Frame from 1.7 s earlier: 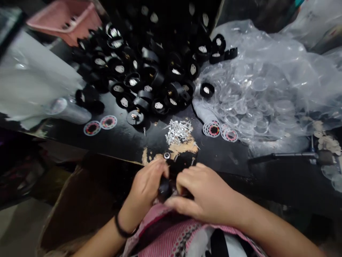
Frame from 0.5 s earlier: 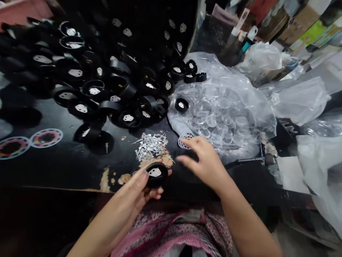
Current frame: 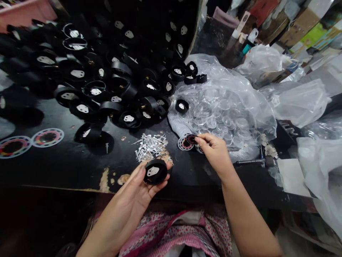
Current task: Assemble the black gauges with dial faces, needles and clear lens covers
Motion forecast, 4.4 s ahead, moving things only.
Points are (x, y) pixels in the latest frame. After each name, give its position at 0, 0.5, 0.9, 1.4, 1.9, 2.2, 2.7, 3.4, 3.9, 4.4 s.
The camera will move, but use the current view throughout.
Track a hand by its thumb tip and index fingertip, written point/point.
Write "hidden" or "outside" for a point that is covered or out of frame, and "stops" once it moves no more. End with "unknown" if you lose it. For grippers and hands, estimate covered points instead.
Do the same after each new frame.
black gauge casing: (155, 171) (162, 162) (166, 166) (170, 167) (173, 171) (167, 177) (140, 173) (157, 162) (166, 165) (168, 168)
printed dial face: (192, 139) (181, 160) (171, 168) (174, 169) (176, 171) (169, 182) (142, 173) (158, 163) (169, 167) (170, 170)
white gauge needle: hidden hidden hidden hidden hidden hidden hidden (166, 168) (170, 169) (169, 174)
left hand: (146, 164)/(159, 161) (154, 159)/(163, 152) (163, 169)/(166, 155) (167, 171)/(170, 159) (170, 173)/(173, 160) (170, 181)/(171, 168) (141, 171)/(144, 165) (157, 164)/(158, 153) (171, 169)/(171, 157) (172, 173)/(171, 163)
right hand: (196, 139)/(194, 142) (181, 156)/(177, 150) (172, 162)/(178, 162) (175, 162)/(183, 163) (176, 166)/(183, 165) (173, 174)/(173, 168) (166, 158)/(167, 160) (168, 167)/(170, 172) (174, 167)/(177, 174) (175, 171)/(178, 179)

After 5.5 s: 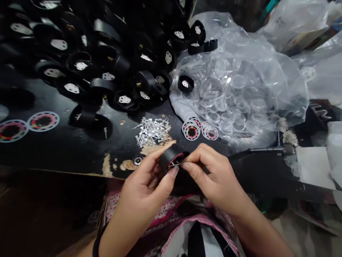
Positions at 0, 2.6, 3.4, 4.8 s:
black gauge casing: (172, 158) hidden (199, 153) (194, 143)
printed dial face: (176, 161) hidden (199, 153) (194, 143)
white gauge needle: (176, 165) hidden (199, 153) hidden
left hand: (177, 165)/(176, 148) (203, 152)/(209, 155) (196, 149)/(199, 143) (187, 135)/(199, 137)
right hand: (183, 162)/(187, 172) (206, 161)/(206, 170) (217, 156)/(211, 156) (199, 155)/(192, 142)

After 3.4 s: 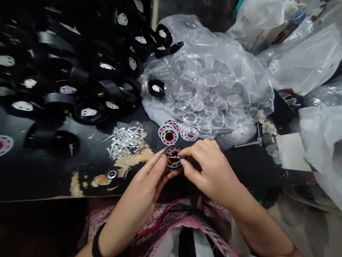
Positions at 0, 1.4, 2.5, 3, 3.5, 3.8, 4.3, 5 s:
black gauge casing: (173, 157) (166, 147) (147, 178) hidden hidden hidden hidden hidden
black gauge casing: (44, 136) (44, 136) (44, 136) (44, 136) (76, 153) (118, 170) (138, 157) (158, 158)
printed dial face: (173, 157) (166, 147) (148, 179) hidden hidden hidden hidden hidden
printed dial face: hidden hidden (172, 135) (172, 135) (172, 135) (178, 133) (161, 154) (158, 159)
clear lens cover: hidden (167, 147) (186, 154) (184, 152) hidden hidden hidden hidden
left hand: (168, 153)/(174, 147) (158, 141)/(170, 141) (149, 183)/(151, 166) outside (57, 151)/(53, 133) (95, 162)/(111, 153) (100, 148)/(128, 141) (144, 162)/(148, 147)
right hand: (188, 158)/(184, 159) (172, 159)/(165, 147) (172, 154)/(173, 146) (184, 156)/(183, 142) (172, 140)/(174, 126) (175, 134)/(174, 128) (161, 150)/(153, 146) (154, 153)/(158, 151)

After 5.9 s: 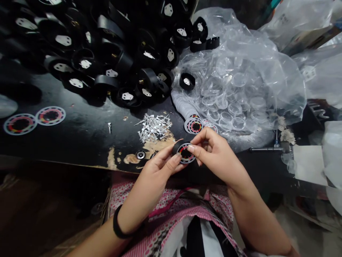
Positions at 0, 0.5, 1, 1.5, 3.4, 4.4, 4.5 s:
black gauge casing: (184, 151) (184, 149) (179, 154) (154, 153) (171, 150) (196, 152) (197, 151)
printed dial face: (186, 153) (184, 149) (179, 157) (153, 153) (174, 149) (196, 151) (197, 150)
white gauge needle: hidden hidden hidden hidden (179, 148) (197, 150) (197, 149)
metal rod tool: (261, 150) (261, 150) (261, 150) (261, 150) (255, 147) (209, 148) (214, 148)
left hand: (181, 153)/(183, 142) (179, 144)/(183, 141) (181, 157)/(182, 147) (151, 150)/(154, 144) (178, 149)/(180, 146) (192, 144)/(200, 146) (194, 144)/(200, 147)
right hand: (187, 147)/(194, 146) (181, 141)/(191, 140) (184, 152)/(183, 145) (173, 141)/(175, 143) (249, 135)/(244, 141) (208, 140)/(201, 152) unknown

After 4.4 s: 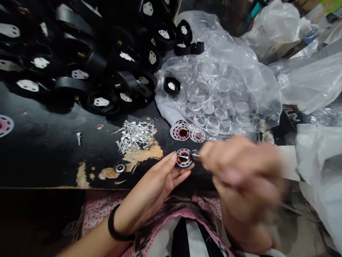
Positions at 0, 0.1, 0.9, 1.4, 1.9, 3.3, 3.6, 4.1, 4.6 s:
black gauge casing: (183, 158) (184, 157) (179, 150) (174, 151) (180, 153) hidden hidden hidden hidden
printed dial face: (183, 158) (184, 157) (179, 150) (174, 151) (180, 153) hidden hidden hidden hidden
white gauge needle: (183, 158) (184, 157) (179, 150) (179, 152) (180, 153) hidden hidden hidden hidden
metal rod tool: (196, 155) (203, 154) (244, 149) (245, 152) stops
left hand: (178, 152)/(187, 154) (180, 152)/(187, 155) (172, 144)/(181, 144) (171, 149)/(177, 145) (173, 150)/(177, 145) outside outside outside outside

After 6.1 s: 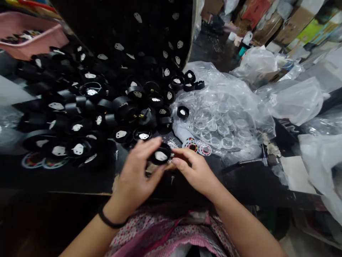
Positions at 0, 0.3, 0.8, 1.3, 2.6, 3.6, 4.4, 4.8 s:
black gauge casing: (161, 153) (172, 168) (169, 170) (162, 163) (145, 178) (158, 169) (172, 169) (180, 170)
printed dial face: (191, 146) (191, 146) (195, 146) (186, 157) (145, 178) (158, 169) (175, 171) (182, 169)
white gauge needle: hidden hidden hidden hidden hidden (175, 166) (175, 174) (180, 171)
metal rod tool: (247, 161) (247, 161) (247, 161) (247, 161) (247, 161) (247, 161) (247, 161) (213, 172)
left hand: (162, 163)/(159, 140) (168, 169)/(171, 159) (163, 168)/(164, 162) (150, 159)/(161, 154) (147, 178)/(149, 173) (157, 168)/(162, 161) (174, 173)/(174, 164) (181, 169)/(182, 164)
right hand: (171, 159)/(168, 153) (178, 164)/(179, 163) (190, 147)/(190, 143) (185, 158)/(184, 145) (168, 166)/(169, 167) (177, 168)/(180, 173) (179, 172)/(183, 180) (218, 163)/(220, 168)

